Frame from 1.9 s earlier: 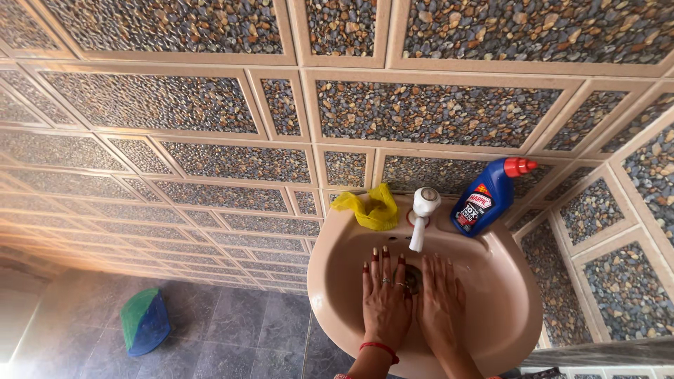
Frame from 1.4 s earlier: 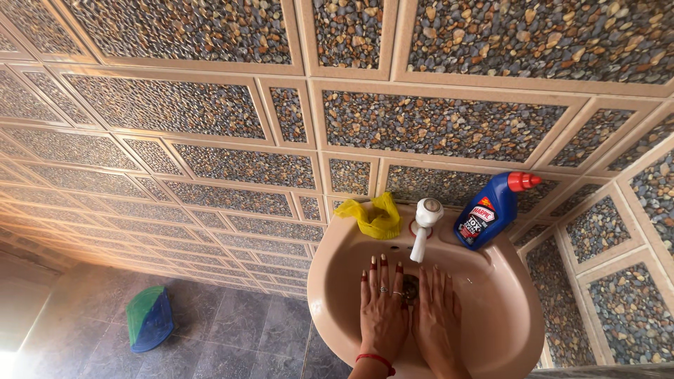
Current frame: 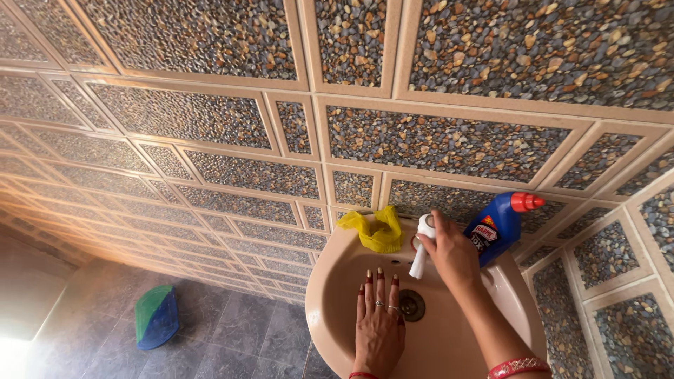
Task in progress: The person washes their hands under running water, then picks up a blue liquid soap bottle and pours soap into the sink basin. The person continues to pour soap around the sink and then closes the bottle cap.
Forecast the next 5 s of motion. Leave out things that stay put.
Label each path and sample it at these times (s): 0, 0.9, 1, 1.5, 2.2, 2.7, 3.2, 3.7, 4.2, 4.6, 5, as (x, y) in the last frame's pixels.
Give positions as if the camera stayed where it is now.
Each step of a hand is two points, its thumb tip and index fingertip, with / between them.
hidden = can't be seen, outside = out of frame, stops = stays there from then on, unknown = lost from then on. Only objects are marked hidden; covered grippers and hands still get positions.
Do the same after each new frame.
yellow mesh scrubbing cloth: (377, 233) (377, 233) (377, 233) (377, 233) (377, 233) (381, 233) (371, 234) (320, 223) (310, 223) (299, 226) (295, 233)
left hand: (399, 320)/(391, 278) (401, 322)/(392, 278) (401, 320)/(392, 277) (400, 321)/(391, 278) (396, 319)/(385, 275) (395, 259)/(377, 221) (360, 237)/(359, 228) (304, 209)/(303, 215) (295, 205)/(294, 213) (282, 211)/(279, 211) (279, 221)/(279, 219)
right hand: (420, 235)/(435, 210) (422, 239)/(427, 213) (423, 240)/(426, 213) (426, 240)/(425, 214) (428, 267)/(417, 269) (422, 282)/(416, 278) (405, 281)/(400, 280) (387, 225)/(381, 229) (454, 264)/(446, 268) (427, 285)/(419, 282) (387, 255)/(378, 252)

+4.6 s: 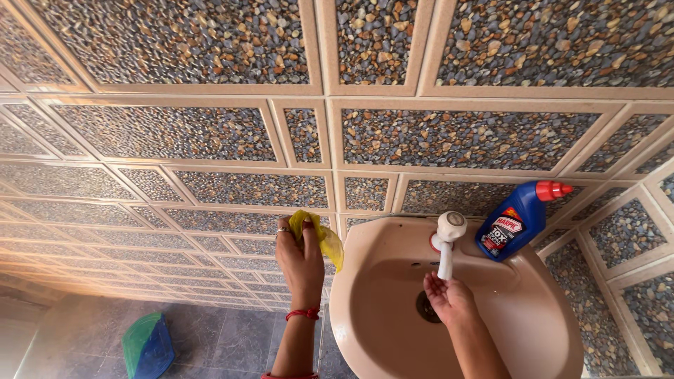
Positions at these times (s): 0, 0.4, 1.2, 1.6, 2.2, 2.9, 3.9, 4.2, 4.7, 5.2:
yellow mesh scrubbing cloth: (320, 234) (317, 242) (364, 227) (400, 218) (393, 232) stops
left hand: (305, 221)/(300, 221) (302, 232)/(301, 229) (356, 213)/(353, 201) (411, 232)/(404, 212) (337, 246)/(341, 242) (349, 326)/(346, 305) (330, 298)/(331, 286) (329, 300)/(330, 287) (330, 302)/(330, 288) (344, 307)/(345, 292)
right hand: (445, 276)/(437, 274) (405, 251)/(395, 250) (407, 282)/(395, 285) (443, 267)/(436, 267) (377, 252)/(364, 257) (433, 260)/(423, 259) (387, 258)/(378, 262) (432, 256)/(423, 255) (416, 262)/(407, 265) (383, 318)/(381, 325)

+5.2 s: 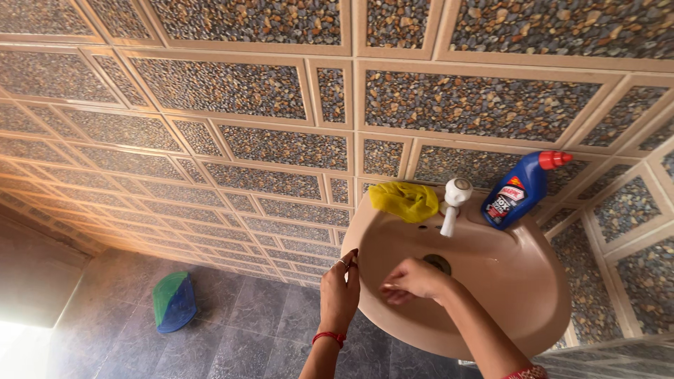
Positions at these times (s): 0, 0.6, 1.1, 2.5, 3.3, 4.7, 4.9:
left hand: (352, 263)/(353, 252) (366, 265)/(369, 253) (371, 264)/(374, 255) (387, 270)/(389, 271) (425, 291)/(424, 298) (424, 242)/(440, 251) (426, 240)/(441, 250)
right hand: (386, 282)/(384, 289) (449, 237)/(439, 236) (415, 253)/(406, 254) (446, 238)/(434, 236) (485, 333)/(485, 329) (505, 236)/(498, 233) (542, 243)/(536, 241)

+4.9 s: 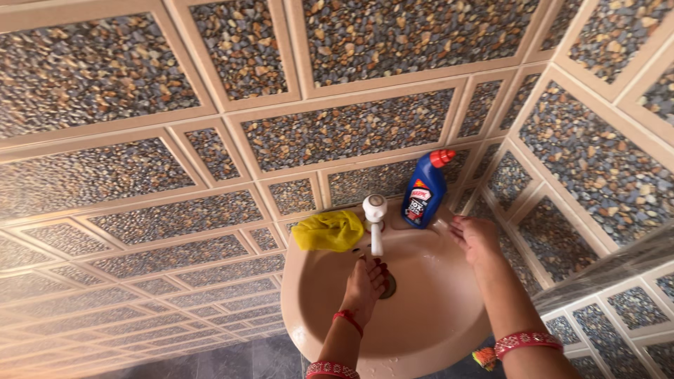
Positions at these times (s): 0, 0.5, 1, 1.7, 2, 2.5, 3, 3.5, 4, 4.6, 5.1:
left hand: (362, 257)/(379, 259) (356, 249)/(374, 248) (343, 253)/(355, 249) (358, 257)/(377, 259) (363, 253)/(381, 254) (351, 250)/(363, 242) (362, 244)/(382, 242) (361, 247)/(374, 241) (363, 253)/(379, 251) (354, 264)/(368, 261) (352, 257)/(364, 252)
right hand: (461, 219)/(456, 219) (416, 239)/(408, 238) (379, 242)/(374, 244) (414, 318)/(414, 329) (401, 255)/(391, 258) (380, 238)/(374, 239) (436, 225)/(430, 226) (478, 224)/(471, 229) (396, 246)/(389, 246) (424, 238)/(420, 243) (451, 289)/(452, 299)

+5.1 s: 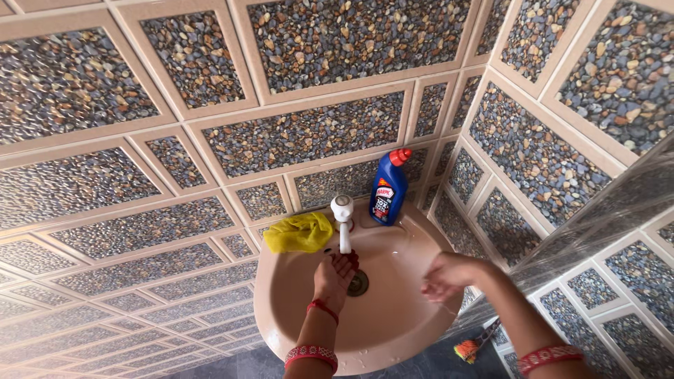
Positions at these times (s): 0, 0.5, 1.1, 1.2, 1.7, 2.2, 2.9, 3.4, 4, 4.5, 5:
yellow mesh scrubbing cloth: (299, 233) (299, 233) (299, 233) (299, 233) (299, 233) (299, 233) (314, 231) (343, 253) (350, 251) (362, 261) (351, 258)
left hand: (331, 256)/(343, 251) (325, 257)/(339, 253) (335, 271)/(346, 273) (341, 270)/(351, 271) (340, 268)/(353, 265) (325, 253)/(323, 252) (327, 249)/(327, 242) (347, 266)/(348, 263) (347, 254)/(334, 254) (358, 259)/(361, 262) (351, 267)/(348, 255)
right hand: (425, 279)/(427, 289) (357, 248)/(351, 251) (385, 290)/(386, 303) (405, 303)/(409, 315) (371, 253)/(363, 254) (361, 249)/(357, 247) (363, 258)/(362, 258) (365, 265)/(360, 249) (372, 255)/(369, 249) (374, 263)/(367, 255) (360, 262)/(355, 262)

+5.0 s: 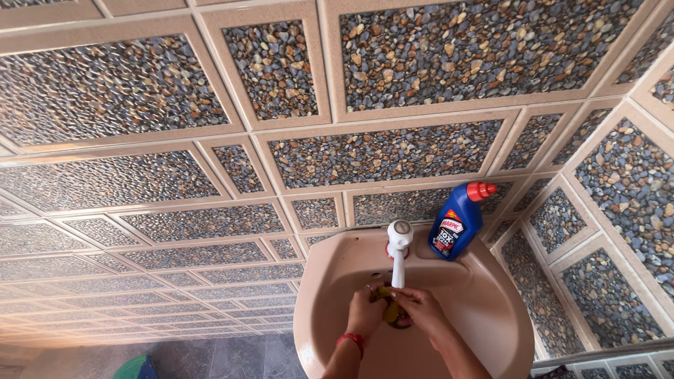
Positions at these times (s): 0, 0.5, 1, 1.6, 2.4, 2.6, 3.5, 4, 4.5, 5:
yellow mesh scrubbing cloth: (391, 304) (387, 324) stops
left hand: (385, 301)/(384, 285) (376, 300)/(373, 302) (329, 288)/(331, 279) (331, 273)/(341, 266) (352, 290)/(365, 286) (350, 295)/(364, 288) (368, 284)/(384, 278) (379, 280)/(397, 280) (383, 279)/(396, 278) (375, 281)/(388, 280)
right hand: (396, 296)/(390, 293) (408, 279)/(399, 280) (357, 269)/(352, 268) (375, 275)/(369, 273) (385, 273)/(378, 270) (368, 255)/(373, 240) (402, 274)/(396, 269) (442, 229)/(434, 224) (426, 208)/(413, 210) (401, 276)/(393, 275)

